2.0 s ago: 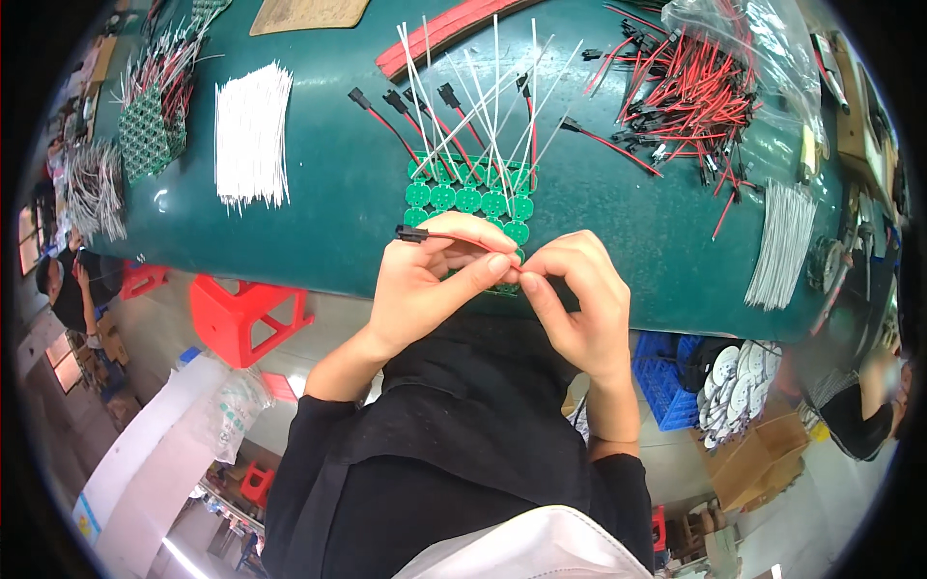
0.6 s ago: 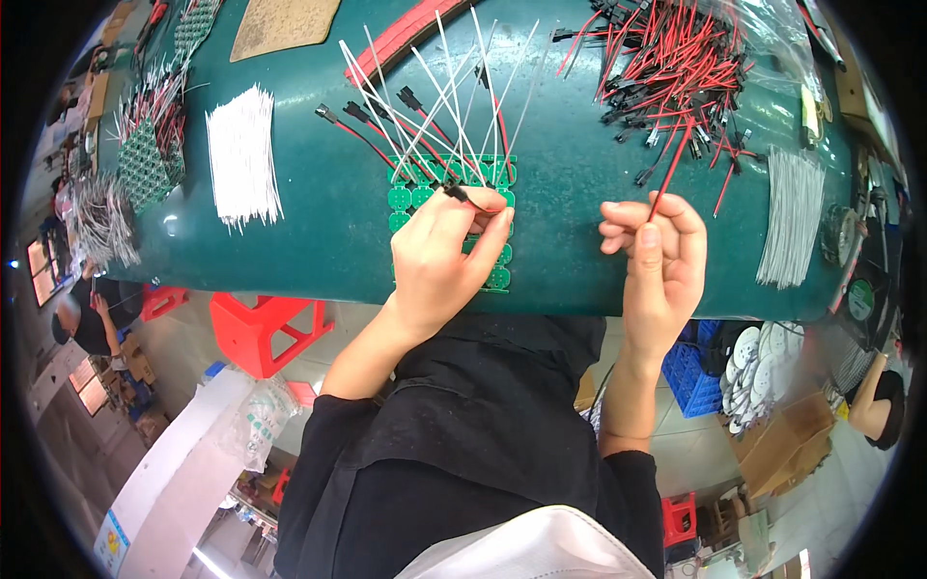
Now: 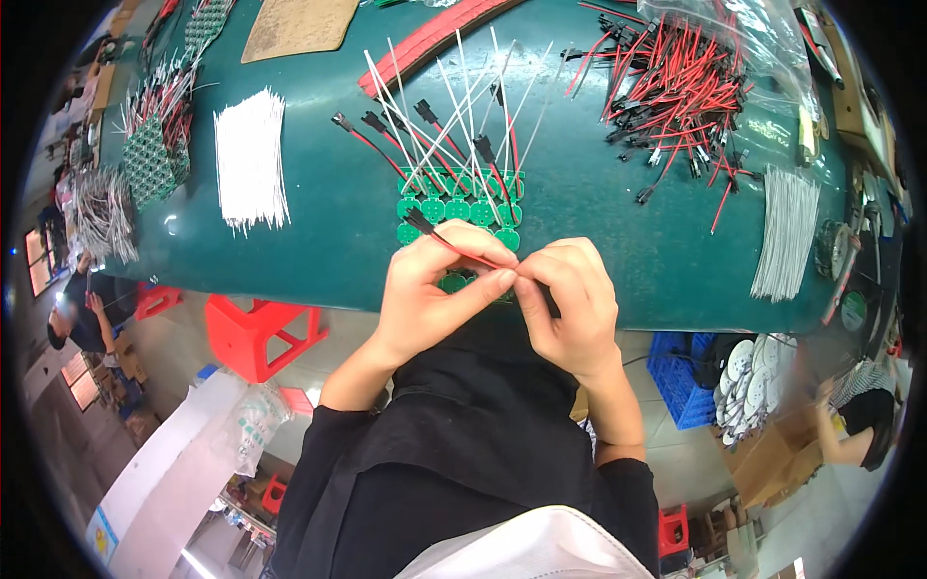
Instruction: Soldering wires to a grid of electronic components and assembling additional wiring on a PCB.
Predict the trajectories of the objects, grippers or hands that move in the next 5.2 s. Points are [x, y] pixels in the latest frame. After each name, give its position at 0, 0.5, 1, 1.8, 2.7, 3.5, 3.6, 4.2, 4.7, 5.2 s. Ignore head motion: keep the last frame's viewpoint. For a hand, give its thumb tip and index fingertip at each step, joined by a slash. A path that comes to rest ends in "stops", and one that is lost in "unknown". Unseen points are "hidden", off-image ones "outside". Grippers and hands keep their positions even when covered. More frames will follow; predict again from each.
red-black wire with black connector: [458, 249] [432, 217] [434, 224] [462, 177] stops
red-black wire with black connector: [663, 172] [661, 167] [653, 198] [639, 197] [420, 258] [403, 227] [403, 228] [414, 250] [427, 176] [427, 176]
red-black wire with black connector: hidden hidden hidden hidden [663, 230] [673, 224] [673, 224] [675, 224] [542, 282] [373, 244]
left hand: [506, 278]/[507, 250] [477, 226]/[468, 211] [478, 225]/[473, 214] [483, 214]/[460, 193] [477, 283]/[473, 261] [449, 220]/[441, 211] [447, 221]/[439, 212] [453, 225]/[439, 224] [461, 226]/[442, 218] [422, 236]/[421, 224]
right hand: [514, 275]/[525, 267] [664, 213]/[652, 179] [683, 226]/[678, 185] [660, 206]/[649, 181] [499, 295]/[504, 275] [674, 250]/[686, 256] [675, 250]/[685, 257] [675, 250]/[684, 258] [551, 321]/[560, 324] [672, 224]/[666, 181]

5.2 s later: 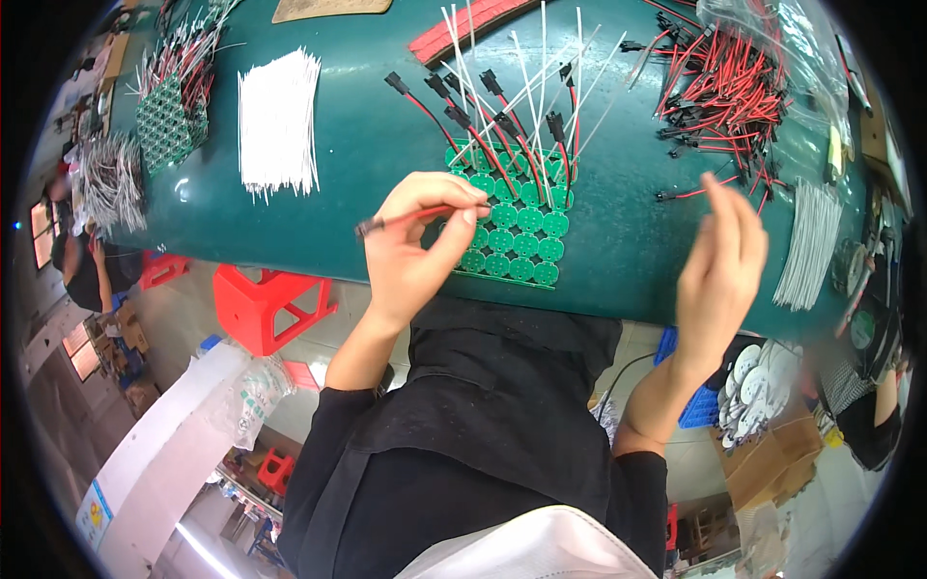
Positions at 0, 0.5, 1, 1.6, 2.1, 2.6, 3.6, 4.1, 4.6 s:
red-black wire with black connector: [420, 216] [423, 193] [435, 198] [459, 149] stops
red-black wire with black connector: [695, 193] [667, 213] [671, 217] [679, 205] [472, 246] [397, 189] [418, 200] [439, 153] [439, 153]
left hand: [467, 212]/[469, 199] [474, 200]/[464, 191] [474, 199]/[464, 194] [485, 191]/[459, 168] [505, 281]/[505, 251] [449, 193]/[439, 184] [458, 192]/[447, 185] [447, 190]/[427, 173] [469, 192]/[451, 176]
right hand: [712, 224]/[712, 182] [682, 221]/[687, 207] [707, 235]/[716, 208] [698, 248]/[706, 247] [525, 281]/[541, 273] [588, 237]/[596, 229] [593, 234]/[599, 226] [800, 266]/[803, 260] [755, 213]/[757, 216]

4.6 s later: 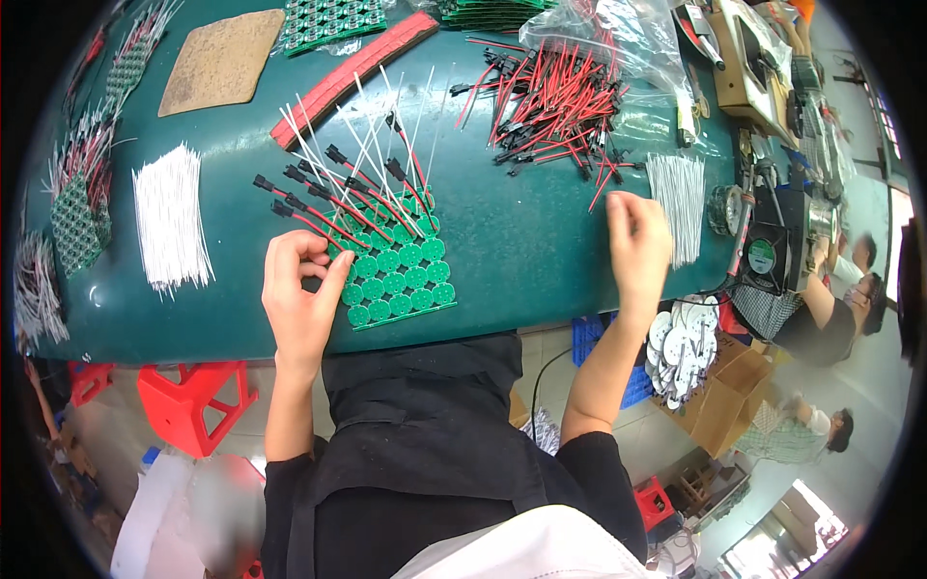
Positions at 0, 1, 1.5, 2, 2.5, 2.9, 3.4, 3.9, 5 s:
small bunch of white wires: hidden hidden hidden hidden [158, 231] [165, 247] [274, 280] [302, 267] [286, 282]
small bunch of gray wires: hidden hidden hidden hidden hidden [586, 253] [562, 244] [448, 245] [433, 245]
left hand: [341, 256]/[322, 245] [161, 276]/[159, 270] [165, 231]/[161, 235] [172, 227]/[170, 230] [162, 227]/[162, 234] [165, 249]/[167, 231] [284, 272]/[275, 268] [333, 272]/[324, 262] [326, 280]/[320, 269]
right hand: [612, 200]/[615, 202] [695, 222]/[702, 218] [699, 216]/[706, 217] [692, 219]/[697, 223] [718, 235]/[721, 233] [578, 253]/[572, 248] [535, 244]/[535, 230] [389, 263]/[395, 251] [372, 262]/[378, 256]

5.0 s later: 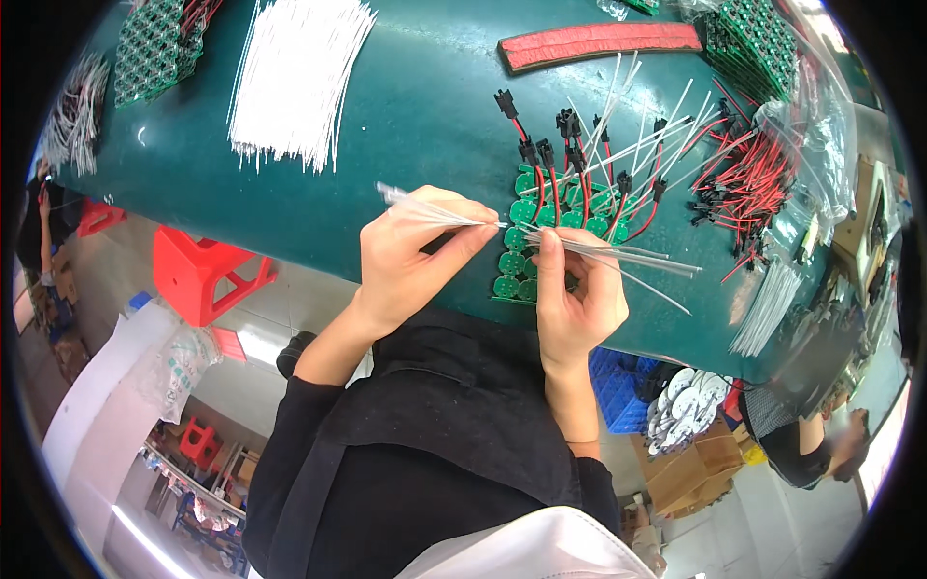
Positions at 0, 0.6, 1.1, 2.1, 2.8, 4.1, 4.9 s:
small bunch of white wires: [435, 211] [459, 206] [508, 221] [470, 213] [473, 209] [473, 195] [465, 148]
small bunch of gray wires: [616, 253] [606, 245] [646, 259] [641, 252] [652, 261] [683, 276] [696, 273]
left hand: [484, 230]/[488, 217] [493, 223]/[493, 208] [500, 225]/[506, 209] [517, 233]/[519, 220] [520, 227]/[518, 215] [475, 194]/[474, 175] [468, 179]/[470, 165]
right hand: [541, 235]/[553, 233] [537, 232]/[549, 229] [577, 242]/[589, 240] [569, 242]/[587, 238] [590, 242]/[604, 238] [627, 253]/[637, 231] [650, 258]/[650, 239]

